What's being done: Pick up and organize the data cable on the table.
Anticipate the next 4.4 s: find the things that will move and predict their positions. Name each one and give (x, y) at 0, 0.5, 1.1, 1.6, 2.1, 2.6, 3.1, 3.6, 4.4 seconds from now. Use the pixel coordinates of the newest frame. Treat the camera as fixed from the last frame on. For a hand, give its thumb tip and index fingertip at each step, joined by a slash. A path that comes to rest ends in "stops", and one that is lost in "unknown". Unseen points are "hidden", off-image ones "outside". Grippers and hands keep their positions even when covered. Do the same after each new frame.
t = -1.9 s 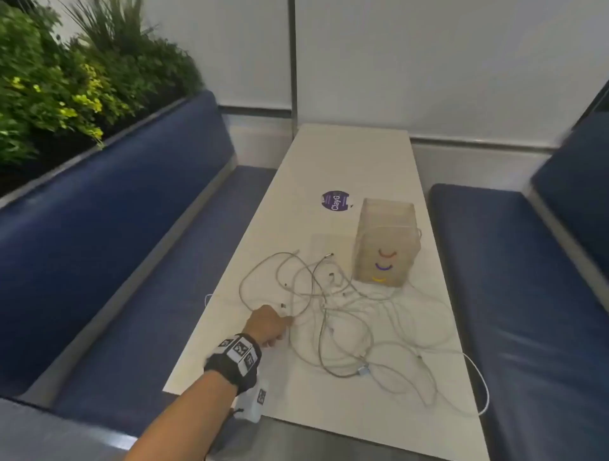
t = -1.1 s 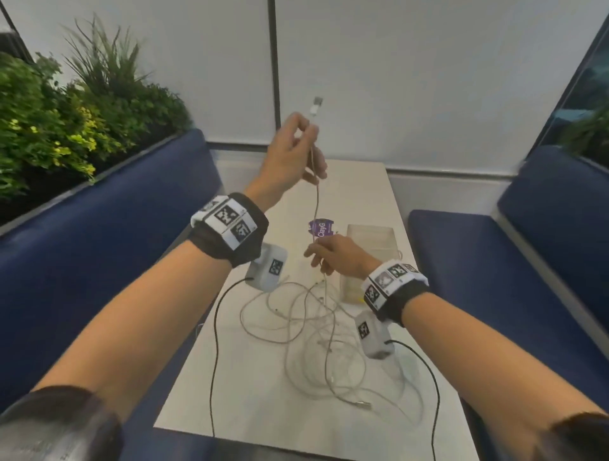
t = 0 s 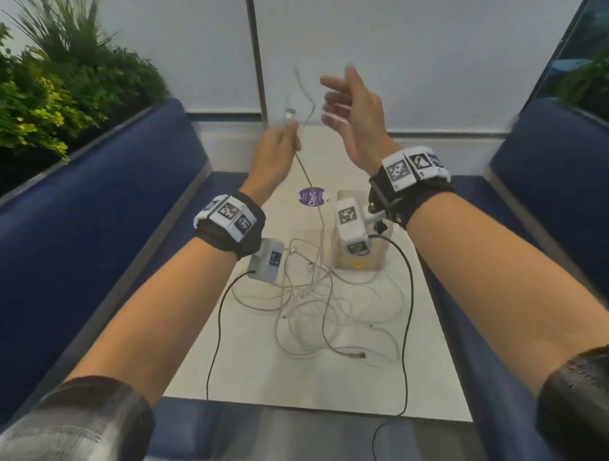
bunch of white and grey data cables: (316, 293) (309, 282) (301, 286) (302, 285) (295, 287) (296, 292) (295, 289) (308, 290) (290, 285)
left hand: (293, 120)/(300, 151) outside/(193, 16) (269, 77)/(272, 115) (301, 184)/(269, 195) (307, 164)/(291, 184) (313, 173)/(294, 187) (324, 199)/(309, 211) (331, 205)/(327, 201) (217, 95)/(226, 105)
right hand: (344, 74)/(321, 87) (314, 235)/(318, 246) (331, 232)/(338, 240) (367, 245)/(355, 249) (357, 312)/(351, 274) (341, 359)/(327, 347) (318, 317)/(325, 324) (320, 210)/(320, 218) (344, 219)/(357, 241)

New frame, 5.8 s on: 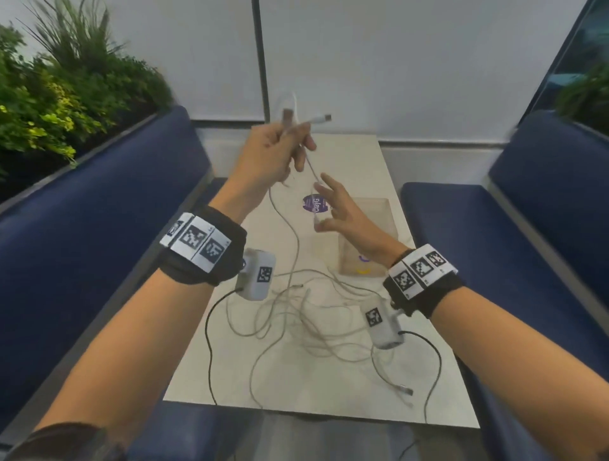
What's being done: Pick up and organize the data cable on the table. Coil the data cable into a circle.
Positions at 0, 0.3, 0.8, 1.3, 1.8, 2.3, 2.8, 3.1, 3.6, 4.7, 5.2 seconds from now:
bunch of white and grey data cables: (300, 304) (296, 303) (303, 307) (307, 306) (312, 308) (327, 306) (321, 311) (317, 312) (316, 311) (296, 305) (309, 307)
left hand: (304, 122)/(310, 148) (308, 140)/(291, 172) (313, 166)/(295, 183) (319, 184)/(300, 199) (331, 176)/(324, 200) (341, 235)/(366, 227) (362, 238)/(364, 227) (346, 227)/(351, 208) (347, 182)/(340, 202) (190, 46)/(203, 89) (297, 131)/(295, 170)
right hand: (312, 230)/(316, 182) (322, 281)/(339, 294) (364, 349)/(368, 337) (367, 360)/(385, 352) (363, 330)/(375, 339) (361, 234)/(357, 241) (352, 218)/(345, 219) (347, 208)/(341, 214) (326, 226)/(311, 214) (337, 375)/(332, 372) (339, 239)/(344, 243)

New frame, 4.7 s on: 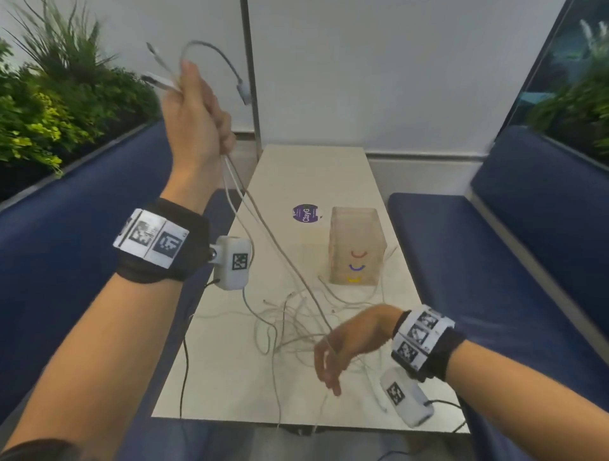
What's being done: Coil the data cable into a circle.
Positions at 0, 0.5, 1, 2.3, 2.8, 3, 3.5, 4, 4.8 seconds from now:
bunch of white and grey data cables: (290, 314) (303, 315) (316, 316) (284, 315) (269, 314) (270, 323) (270, 333) (260, 328) (264, 314)
left hand: (190, 65)/(202, 106) (291, 145)/(289, 182) (335, 217)/(319, 248) (330, 173)/(293, 196) (281, 195)/(250, 212) (279, 223)/(271, 258) (261, 244)/(238, 266) (259, 244)/(262, 269) (239, 181)/(245, 204)
right hand: (330, 383)/(325, 381) (331, 248)/(336, 252) (367, 171)/(340, 183) (265, 323)/(250, 291) (319, 302)/(311, 301) (299, 301)/(290, 279) (316, 311)/(327, 309) (285, 268)/(287, 271) (276, 292)/(272, 304)

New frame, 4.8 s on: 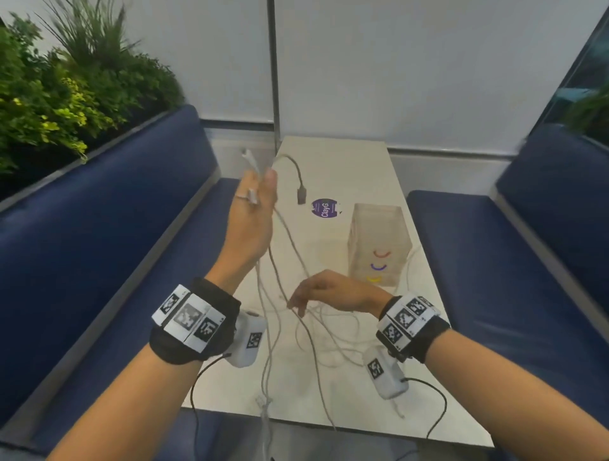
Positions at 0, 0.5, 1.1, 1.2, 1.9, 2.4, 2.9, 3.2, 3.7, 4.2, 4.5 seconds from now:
bunch of white and grey data cables: (290, 314) (299, 317) (317, 319) (313, 318) (288, 326) (282, 330) (316, 313) (315, 318) (315, 318) (308, 321) (309, 329)
left hand: (269, 174)/(274, 198) (309, 203)/(312, 225) (322, 213)/(328, 217) (314, 205)/(320, 207) (279, 179)/(245, 204) (311, 229)/(290, 261) (334, 231)/(352, 212) (328, 224)/(343, 225) (326, 207)/(342, 211) (344, 227)/(322, 255) (340, 229)/(341, 255)
right hand: (299, 290)/(294, 302) (317, 188)/(309, 185) (343, 175)/(338, 174) (328, 212)/(318, 223) (368, 312)/(357, 311) (345, 321)/(347, 325) (342, 236)/(341, 225) (356, 226)/(353, 217) (354, 249)/(324, 238) (355, 200)/(325, 210) (357, 192)/(353, 210)

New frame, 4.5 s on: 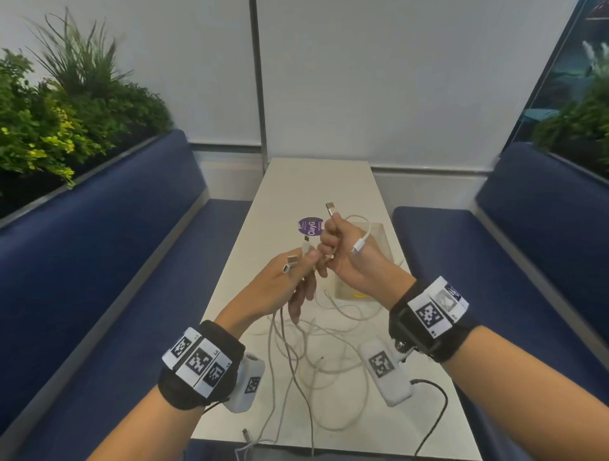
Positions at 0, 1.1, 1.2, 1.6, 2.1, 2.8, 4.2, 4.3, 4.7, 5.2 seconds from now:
bunch of white and grey data cables: (290, 347) (288, 322) (293, 316) (286, 313) (260, 312) (265, 335) (265, 309) (263, 315) (299, 338) (270, 315)
left hand: (317, 248)/(320, 273) (256, 184)/(259, 218) (262, 193)/(255, 215) (232, 170)/(233, 202) (175, 132)/(178, 176) (268, 192)/(238, 208) (219, 182)/(232, 205) (217, 178)/(227, 202) (304, 222)/(288, 246) (200, 158)/(195, 196)
right hand: (334, 212)/(330, 229) (292, 292)/(286, 303) (305, 285)/(294, 288) (304, 303)/(314, 319) (347, 338)/(365, 361) (369, 348)/(357, 351) (339, 338)/(354, 362) (337, 354)/(353, 377) (292, 331)/(286, 306) (302, 421)/(338, 434)

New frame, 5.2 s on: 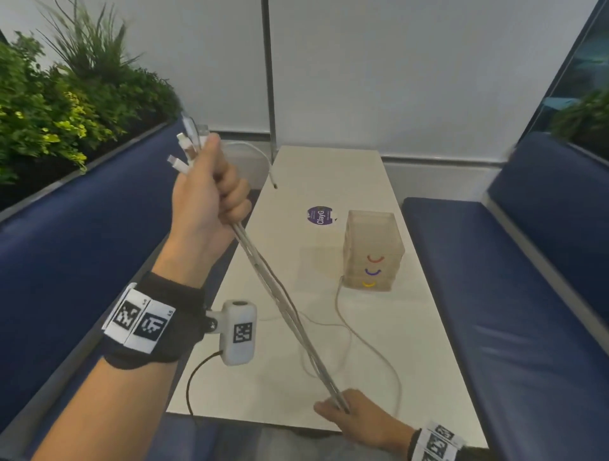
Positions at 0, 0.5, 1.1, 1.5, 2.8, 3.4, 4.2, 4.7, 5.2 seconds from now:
bunch of white and grey data cables: (284, 299) (295, 316) (256, 338) (258, 370) (294, 353) (321, 357) (322, 336) (313, 327) (319, 329)
left hand: (216, 140)/(211, 178) (283, 178)/(261, 208) (255, 228)/(235, 250) (255, 274)/(256, 294) (311, 263)/(313, 283) (305, 239)/(306, 263) (314, 201)/(303, 224) (294, 178)/(286, 205) (332, 219)/(308, 235)
right hand: (312, 403)/(347, 416) (328, 336)/(314, 333) (270, 327)/(272, 327) (278, 287)/(275, 280) (307, 293)/(311, 312) (300, 309)/(307, 323) (313, 353)/(311, 317) (310, 441)/outside outside/(353, 431)

